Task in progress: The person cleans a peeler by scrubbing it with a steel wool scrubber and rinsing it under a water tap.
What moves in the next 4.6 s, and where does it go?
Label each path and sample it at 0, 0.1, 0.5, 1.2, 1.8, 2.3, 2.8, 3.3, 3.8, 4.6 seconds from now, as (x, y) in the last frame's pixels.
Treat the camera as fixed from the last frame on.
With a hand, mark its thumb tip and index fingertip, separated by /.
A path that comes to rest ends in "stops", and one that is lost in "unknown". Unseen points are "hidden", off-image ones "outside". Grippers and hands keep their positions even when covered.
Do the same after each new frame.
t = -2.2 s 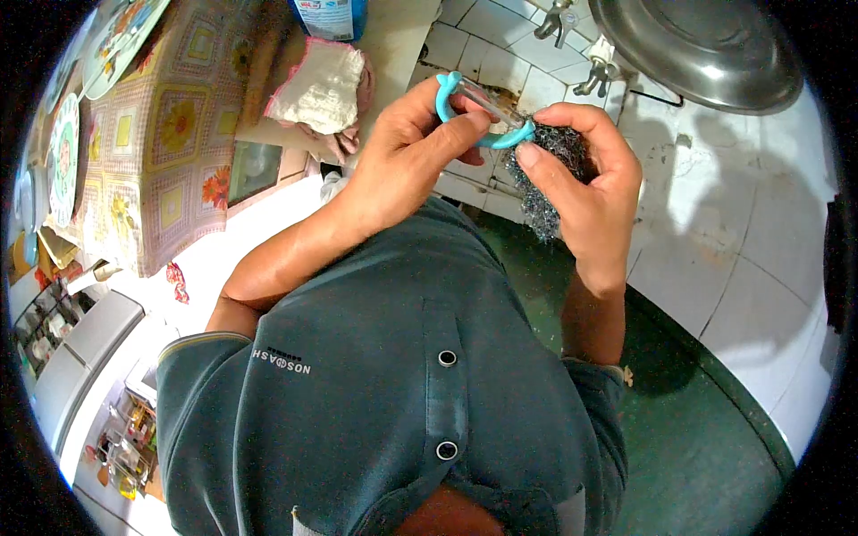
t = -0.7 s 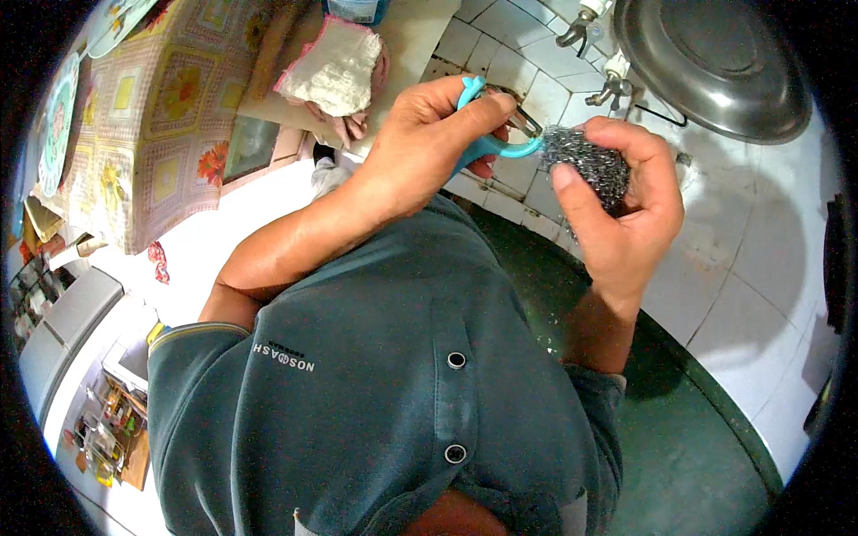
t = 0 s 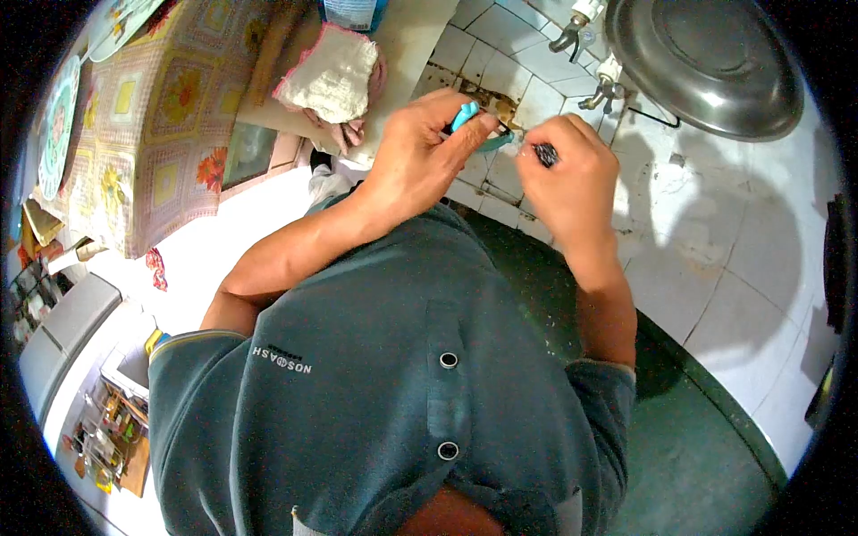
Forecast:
blue Y-shaped peeler: (477, 138) (476, 133) (478, 129) (476, 134) (486, 149) (486, 143) (475, 163) (457, 169) (458, 167) (447, 168)
steel wool scrubber: (543, 153) (550, 157) (544, 149) (578, 148) (555, 189) (543, 194) (544, 190) (540, 187) (528, 190) (516, 193)
left hand: (489, 123)/(470, 139) (486, 120)/(472, 135) (486, 120)/(470, 134) (492, 96)/(494, 119) (501, 97)/(522, 118) (516, 137)/(522, 120) (504, 142)/(505, 125) (495, 133)/(500, 122) (492, 137)/(493, 118) (481, 150)/(475, 125)
right hand: (530, 144)/(539, 141) (528, 145)/(537, 141) (526, 136)/(535, 133) (557, 142)/(566, 136) (549, 150)/(552, 137) (537, 152)/(537, 146) (526, 158)/(528, 150) (517, 153)/(524, 144) (501, 154)/(503, 147) (492, 156)/(496, 148)

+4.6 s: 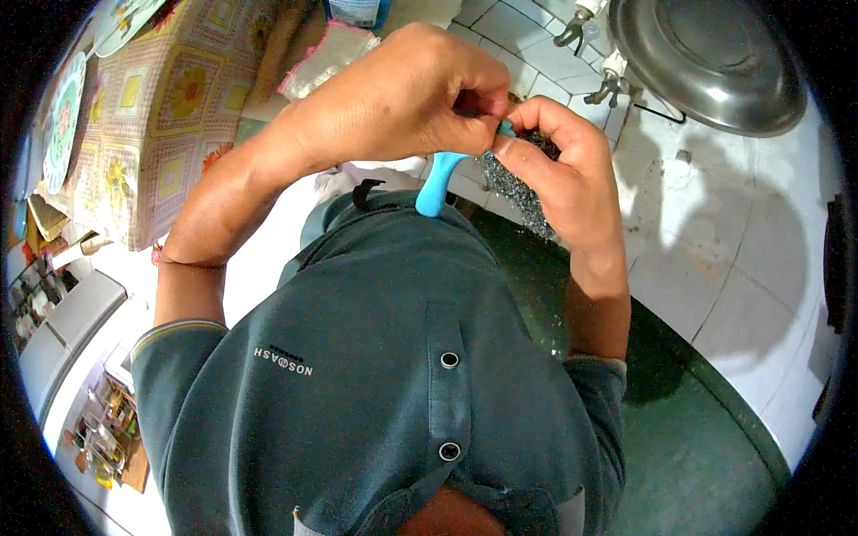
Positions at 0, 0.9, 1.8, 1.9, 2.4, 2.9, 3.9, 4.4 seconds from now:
blue Y-shaped peeler: (450, 155) (470, 167) (482, 171) (482, 169) (485, 159) (491, 162) (491, 171) (477, 156)
steel wool scrubber: (520, 181) (520, 186) (542, 192) (542, 191) (545, 182) (552, 186) (551, 190) (534, 180)
left hand: (485, 136)/(477, 112) (478, 139)/(485, 115) (490, 138)/(498, 113) (488, 140)/(498, 113) (495, 124)/(499, 104) (500, 122)/(507, 103) (493, 119)/(493, 125) (489, 123)/(490, 112)
right hand: (495, 143)/(500, 136) (495, 156)/(513, 150) (512, 149)/(508, 150) (512, 147)/(509, 148) (515, 133)/(522, 147) (521, 135)/(525, 147) (521, 127)/(507, 148) (506, 128)/(509, 141)

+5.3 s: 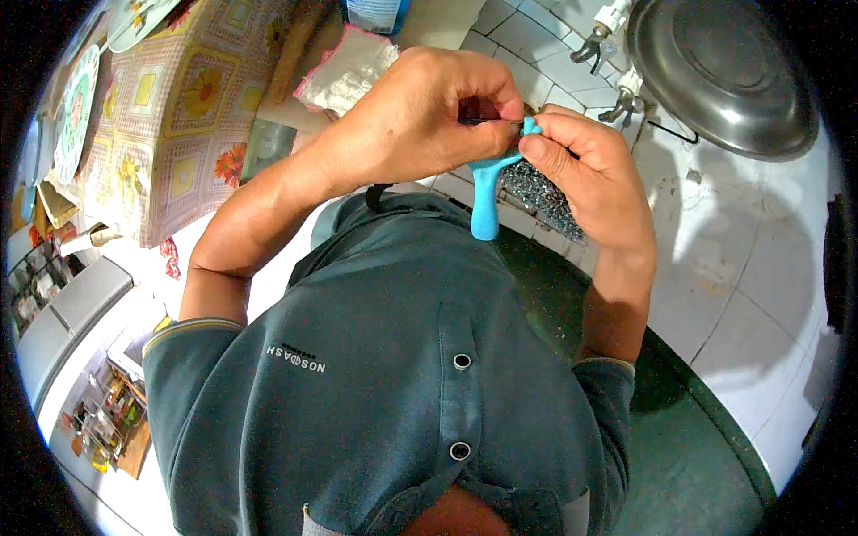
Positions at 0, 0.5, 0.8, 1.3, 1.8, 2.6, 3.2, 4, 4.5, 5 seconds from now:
blue Y-shaped peeler: (488, 165) (483, 158) (479, 158) (487, 147) (484, 149) (503, 158) (504, 151) (517, 141) (505, 124) (500, 139)
steel wool scrubber: (542, 196) (537, 190) (532, 189) (535, 186) (532, 183) (552, 189) (553, 187) (561, 177) (575, 162) (542, 156)
left hand: (503, 135)/(503, 123) (501, 131)/(499, 116) (503, 132)/(500, 121) (465, 107)/(459, 93) (450, 102)/(452, 109) (447, 83)/(471, 120) (467, 102)/(479, 126) (479, 84)/(485, 126) (487, 106)/(495, 140) (486, 114)/(497, 139)
right hand: (519, 145)/(521, 152) (515, 137)/(524, 146) (514, 137)/(520, 144) (527, 124)/(519, 134) (520, 124)/(526, 137) (544, 121)/(531, 140) (542, 119)/(538, 142) (561, 108)/(544, 127) (590, 101)/(579, 103) (507, 129)/(526, 124)

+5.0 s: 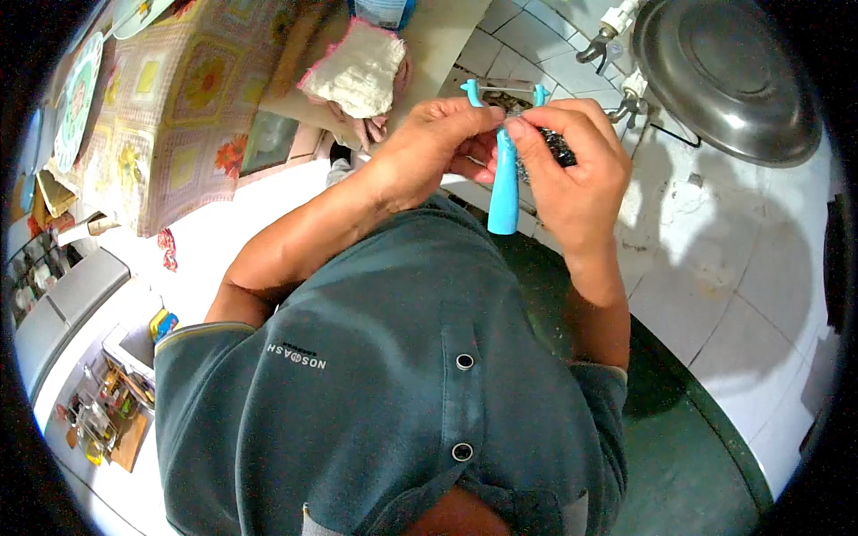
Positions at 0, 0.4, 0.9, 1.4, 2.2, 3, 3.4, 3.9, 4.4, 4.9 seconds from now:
blue Y-shaped peeler: (507, 134) (514, 100) (526, 95) (515, 53) (525, 64) (520, 99) (554, 101) (523, 114) (525, 123) (512, 120)
steel wool scrubber: (548, 151) (582, 167) (561, 138) (545, 130) (542, 102) (548, 109) (549, 113) (563, 101) (540, 134) (523, 119)
left hand: (493, 108)/(503, 133) (499, 83)/(509, 103) (514, 83)/(522, 97) (495, 40)/(514, 61) (505, 49)/(535, 71) (510, 80)/(533, 119) (526, 106)/(526, 141) (511, 108)/(519, 144) (519, 106)/(531, 127) (512, 113)/(525, 132)
right hand: (515, 123)/(533, 119) (558, 140)/(575, 133) (520, 115)/(543, 104) (509, 119)/(538, 99) (519, 105)/(560, 73) (535, 107)/(565, 86) (529, 114)/(556, 89) (552, 107)/(567, 86) (539, 138)/(562, 117) (530, 126)/(541, 111)

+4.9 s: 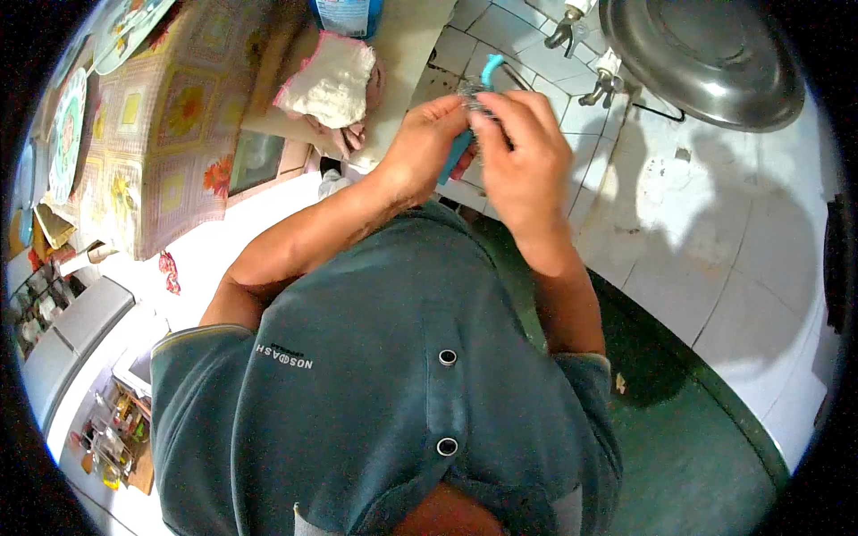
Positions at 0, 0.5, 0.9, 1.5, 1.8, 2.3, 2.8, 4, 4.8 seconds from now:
blue Y-shaped peeler: (475, 113) (484, 109) (485, 109) (470, 93) (472, 100) (474, 103) (480, 117) (472, 122) (474, 104)
steel wool scrubber: (483, 110) (529, 121) (501, 115) (448, 154) (494, 112) (518, 121) (514, 123) (509, 142) (551, 153)
left hand: (473, 105)/(489, 122) (472, 104)/(488, 124) (474, 100)/(497, 113) (453, 89)/(492, 99) (457, 94)/(493, 105) (438, 80)/(490, 106) (467, 131)/(486, 115) (457, 132)/(473, 120) (455, 111)/(475, 107)
right hand: (490, 115)/(500, 99) (518, 114)/(529, 98) (495, 116)/(507, 101) (456, 159)/(458, 143) (480, 111)/(490, 97) (500, 115)/(512, 97) (502, 117)/(515, 101) (499, 136)/(507, 124) (543, 144)/(552, 134)

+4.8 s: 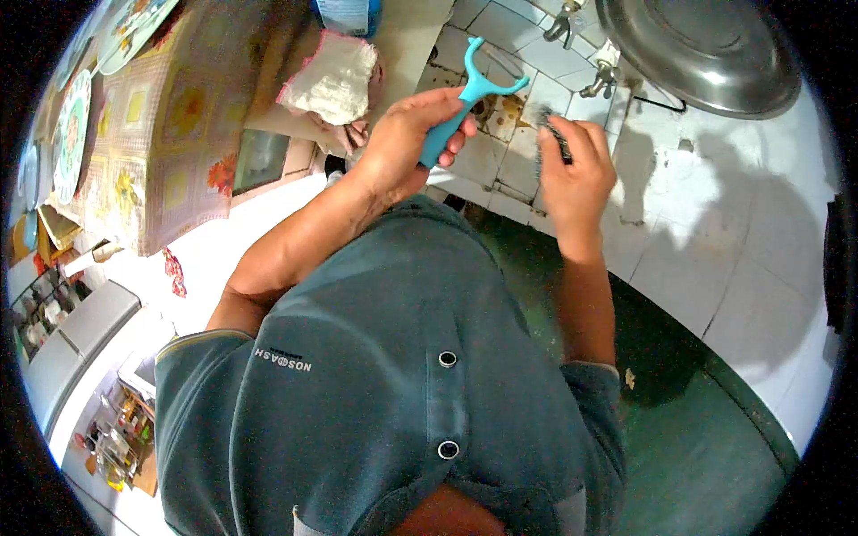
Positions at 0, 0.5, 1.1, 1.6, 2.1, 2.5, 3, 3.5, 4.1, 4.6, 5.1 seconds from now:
blue Y-shaped peeler: (473, 92) (483, 91) (501, 89) (504, 97) (494, 98) (489, 104) (486, 105) (487, 90) (497, 98) (494, 93) (499, 84)
steel wool scrubber: (552, 139) (563, 134) (580, 132) (547, 120) (533, 125) (539, 132) (519, 102) (582, 179) (535, 125) (530, 110) (558, 94)
left hand: (455, 100)/(475, 97) (464, 98)/(484, 94) (479, 99)/(498, 90) (485, 113)/(507, 104) (472, 111)/(492, 103) (471, 113)/(489, 106) (469, 119)/(488, 111) (472, 93)/(496, 108) (477, 96)/(496, 121) (477, 96)/(494, 117) (483, 91)/(500, 111)
right hand: (544, 132)/(553, 121) (555, 128)/(565, 114) (571, 120)/(586, 110) (537, 111)/(549, 100) (524, 113)/(534, 105) (528, 113)/(538, 103) (510, 100)/(516, 92) (574, 158)/(593, 146) (517, 116)/(532, 100) (509, 107)/(521, 89) (530, 88)/(546, 75)

